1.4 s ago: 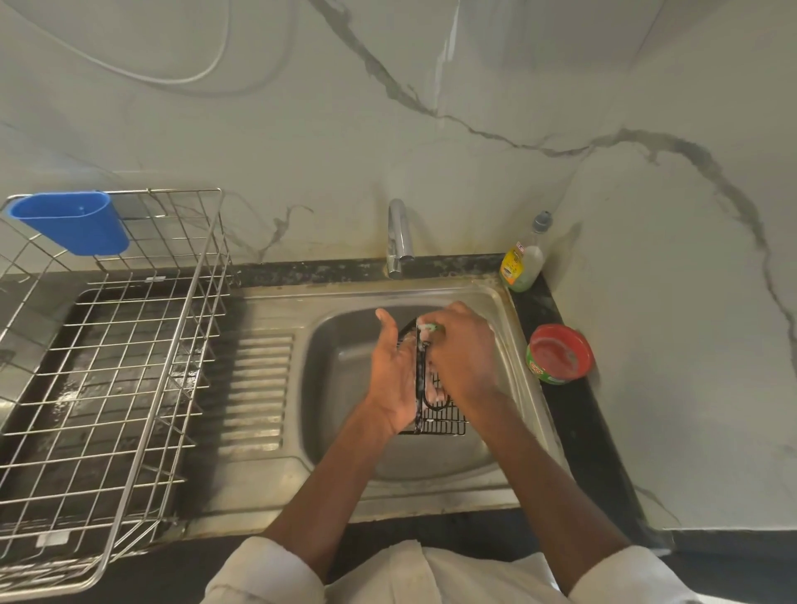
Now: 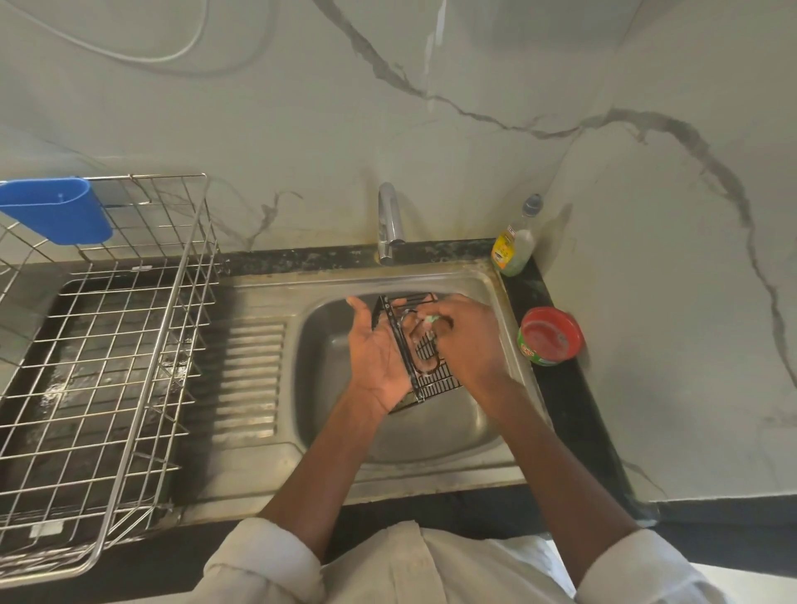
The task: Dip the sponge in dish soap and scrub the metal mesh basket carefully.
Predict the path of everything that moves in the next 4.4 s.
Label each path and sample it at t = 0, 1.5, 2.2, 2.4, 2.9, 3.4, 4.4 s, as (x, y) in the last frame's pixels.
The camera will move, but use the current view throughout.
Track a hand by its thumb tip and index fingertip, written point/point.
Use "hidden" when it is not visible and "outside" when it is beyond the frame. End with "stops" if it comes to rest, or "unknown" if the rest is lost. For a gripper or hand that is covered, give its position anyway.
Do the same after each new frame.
black wire mesh basket: (416, 352) (397, 352) (388, 360) (399, 355) (392, 346) (380, 342) (372, 347)
small green sponge: (431, 321) (396, 297) (374, 313) (419, 295) (382, 330) (389, 354) (406, 335)
left hand: (354, 296)/(425, 306) (352, 299)/(408, 306) (362, 298)/(415, 307) (365, 295)/(417, 307) (357, 292)/(414, 301) (335, 292)/(400, 297) (323, 294)/(372, 286)
right hand: (445, 326)/(420, 315) (405, 301)/(392, 296) (400, 318)/(388, 315) (422, 299)/(414, 294) (398, 327)/(383, 321) (397, 339)/(390, 341) (412, 350)/(404, 348)

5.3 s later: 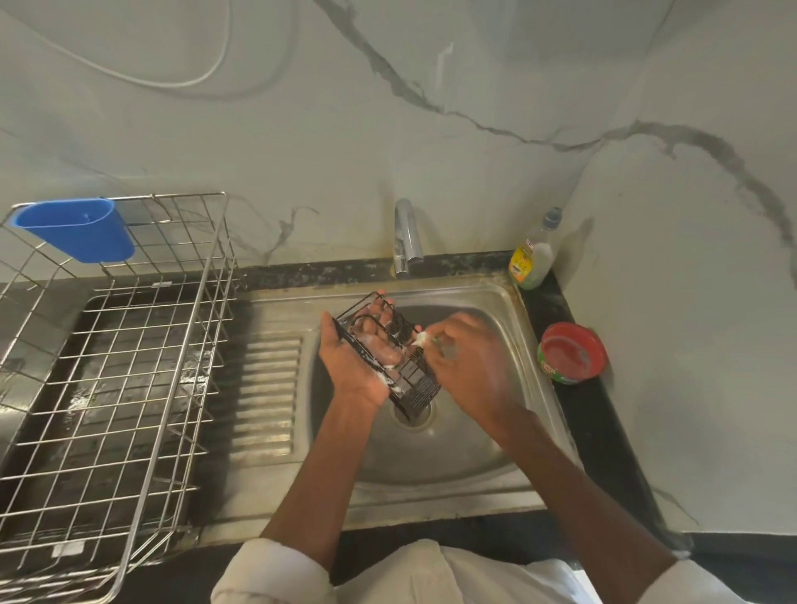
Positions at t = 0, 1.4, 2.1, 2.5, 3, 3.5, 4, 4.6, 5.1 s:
black wire mesh basket: (390, 356) (405, 358) (401, 357) (411, 360) (410, 369) (414, 360) (392, 346) (386, 349) (392, 348)
small green sponge: (422, 339) (402, 308) (400, 312) (411, 293) (387, 303) (418, 301) (426, 351) (392, 361) (437, 324)
left hand: (337, 310)/(392, 300) (357, 302)/(412, 310) (368, 312)/(422, 317) (377, 311)/(419, 314) (383, 312)/(427, 317) (383, 304)/(422, 308) (337, 291)/(399, 284) (339, 291)/(394, 292) (356, 292)/(374, 296)
right hand: (427, 345)/(425, 343) (410, 305)/(408, 308) (416, 308)/(412, 309) (420, 290)/(415, 291) (402, 303)/(396, 299) (431, 292)/(425, 292) (437, 350)/(425, 343) (399, 360)/(389, 353) (440, 331)/(433, 313)

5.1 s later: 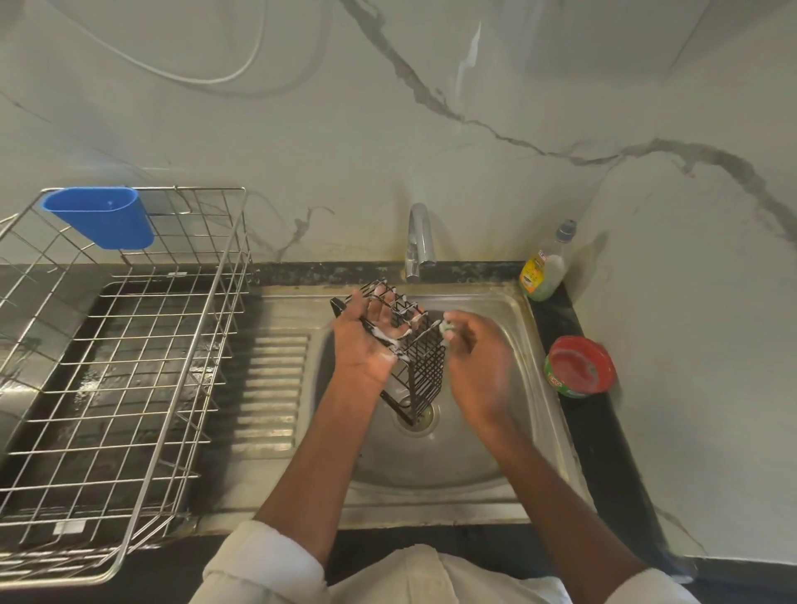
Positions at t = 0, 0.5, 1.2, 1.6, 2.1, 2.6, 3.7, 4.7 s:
black wire mesh basket: (400, 350) (414, 367) (401, 345) (407, 346) (411, 346) (399, 345) (403, 345) (405, 343)
small green sponge: (446, 329) (441, 320) (402, 330) (399, 327) (414, 337) (387, 331) (416, 330) (456, 366)
left hand: (367, 292)/(385, 297) (407, 314)/(439, 326) (353, 305)/(404, 305) (380, 305)/(411, 319) (380, 309)/(407, 317) (373, 311)/(396, 317) (390, 308)/(407, 309) (364, 308)/(380, 300)
right hand: (449, 336)/(443, 317) (445, 321)/(442, 307) (420, 339)/(409, 323) (413, 334)/(401, 322) (421, 341)/(415, 327) (401, 338)/(391, 325) (420, 334)/(415, 321) (458, 375)/(453, 366)

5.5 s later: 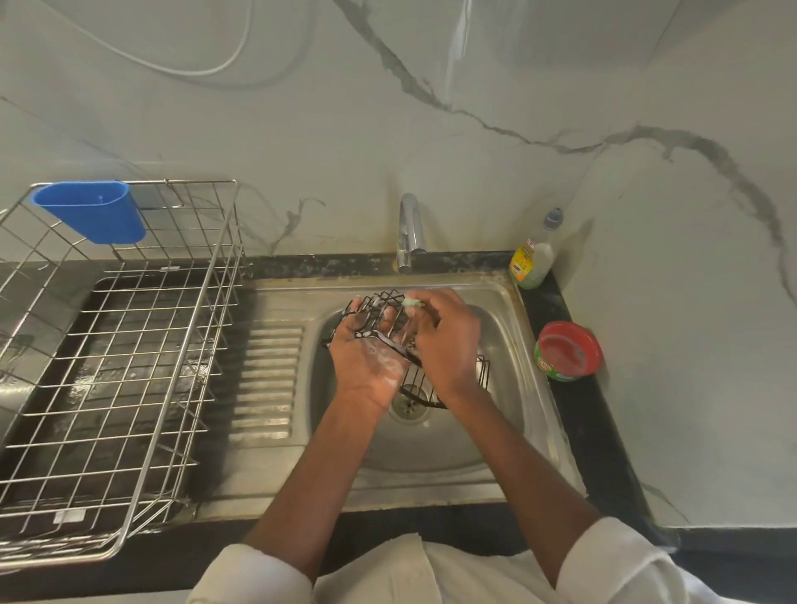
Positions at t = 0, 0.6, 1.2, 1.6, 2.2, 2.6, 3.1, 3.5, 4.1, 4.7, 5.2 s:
small green sponge: (412, 304) (404, 325) (413, 347) (446, 356) (431, 351) (410, 342) (414, 331) (398, 323) (375, 328) (381, 343) (426, 358)
left hand: (374, 311)/(381, 296) (365, 308)/(376, 297) (352, 316)/(351, 297) (342, 323)/(337, 301) (348, 322)/(351, 304) (346, 325)/(348, 307) (347, 327)/(349, 309) (349, 326)/(351, 307) (356, 325)/(378, 312) (346, 317)/(351, 299) (337, 334)/(342, 311)
right hand: (419, 309)/(412, 294) (413, 331)/(405, 319) (419, 353)/(408, 344) (452, 362)/(443, 347) (445, 357)/(431, 346) (415, 350)/(405, 342) (417, 337)/(410, 327) (398, 327)/(394, 317) (387, 333)/(376, 319) (400, 353)/(383, 339) (438, 364)/(421, 352)

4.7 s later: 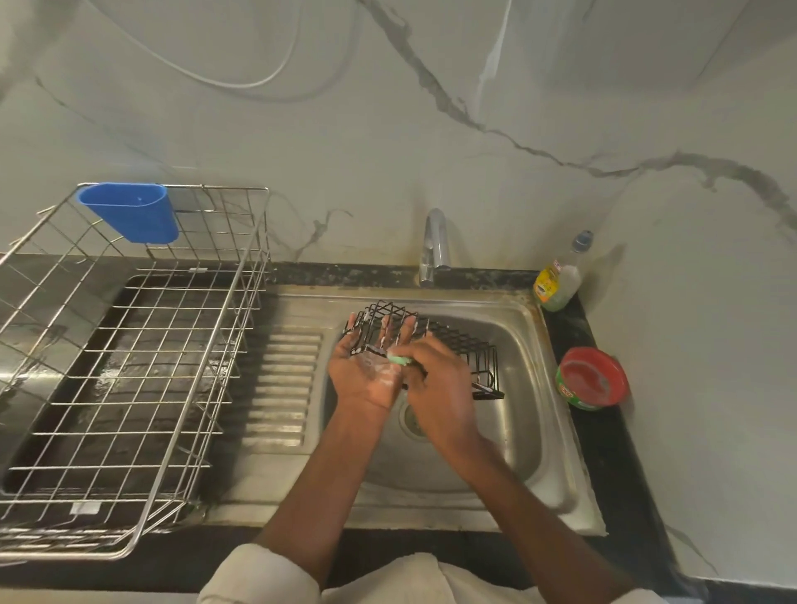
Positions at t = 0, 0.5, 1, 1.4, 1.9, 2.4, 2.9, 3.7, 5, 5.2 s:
black wire mesh basket: (421, 349) (418, 359) (407, 392) (395, 388) (397, 376) (405, 344) (414, 353) (412, 358) (402, 362) (392, 367)
small green sponge: (400, 359) (445, 377) (406, 347) (383, 346) (427, 335) (426, 355) (444, 336) (416, 319) (437, 334) (391, 368)
left hand: (367, 330)/(372, 312) (356, 346)/(363, 323) (365, 336)/(391, 329) (345, 326)/(405, 332) (352, 325)/(392, 321) (343, 328)/(376, 319) (349, 338)/(374, 320) (352, 334)/(391, 318) (354, 319)/(406, 311) (360, 326)/(410, 326)
right hand: (419, 370)/(403, 355) (457, 384)/(440, 371) (407, 360)/(398, 354) (399, 349)/(393, 342) (445, 347)/(441, 332) (442, 362)/(444, 354) (452, 347)/(455, 334) (432, 327)/(420, 317) (444, 348)/(443, 334) (407, 364)/(394, 349)

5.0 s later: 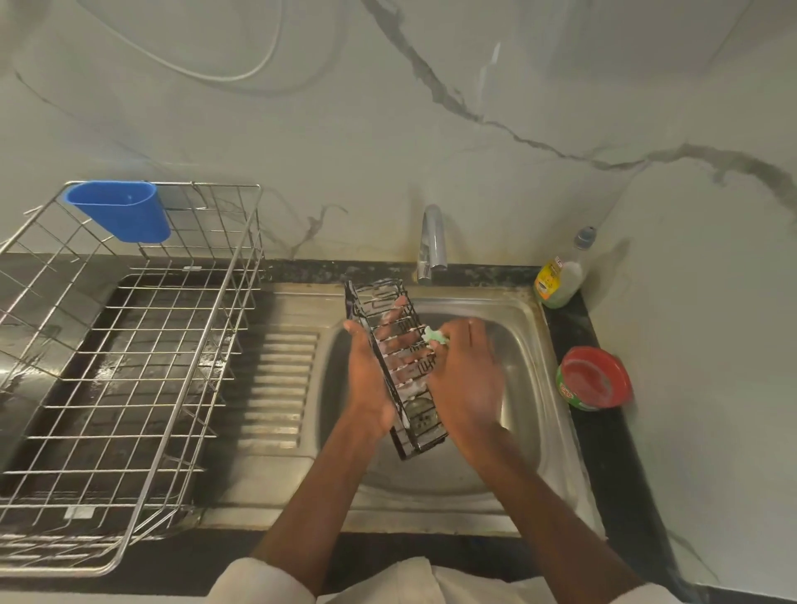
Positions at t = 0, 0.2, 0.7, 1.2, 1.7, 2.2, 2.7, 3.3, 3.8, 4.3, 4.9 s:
black wire mesh basket: (397, 365) (387, 370) (378, 375) (381, 371) (368, 365) (364, 369) (365, 363) (376, 357) (367, 357) (372, 376) (388, 379)
small green sponge: (433, 336) (386, 372) (383, 345) (389, 386) (377, 350) (423, 365) (441, 373) (423, 344) (411, 380) (410, 421) (417, 402)
left hand: (348, 322)/(402, 313) (354, 328)/(406, 328) (358, 332)/(402, 329) (329, 329)/(381, 323) (333, 330)/(381, 321) (320, 327)/(365, 316) (318, 318)/(360, 307) (333, 317)/(373, 306) (335, 316)/(376, 308) (337, 330)/(377, 325) (342, 339)/(377, 336)
right hand: (440, 351)/(439, 336) (402, 368)/(388, 353) (388, 348)/(381, 330) (413, 376)/(400, 361) (384, 351)/(374, 343) (426, 380)/(412, 365) (445, 380)/(433, 370) (438, 341)/(426, 330) (423, 385)/(404, 375) (420, 416)/(405, 407) (437, 404)/(423, 394)

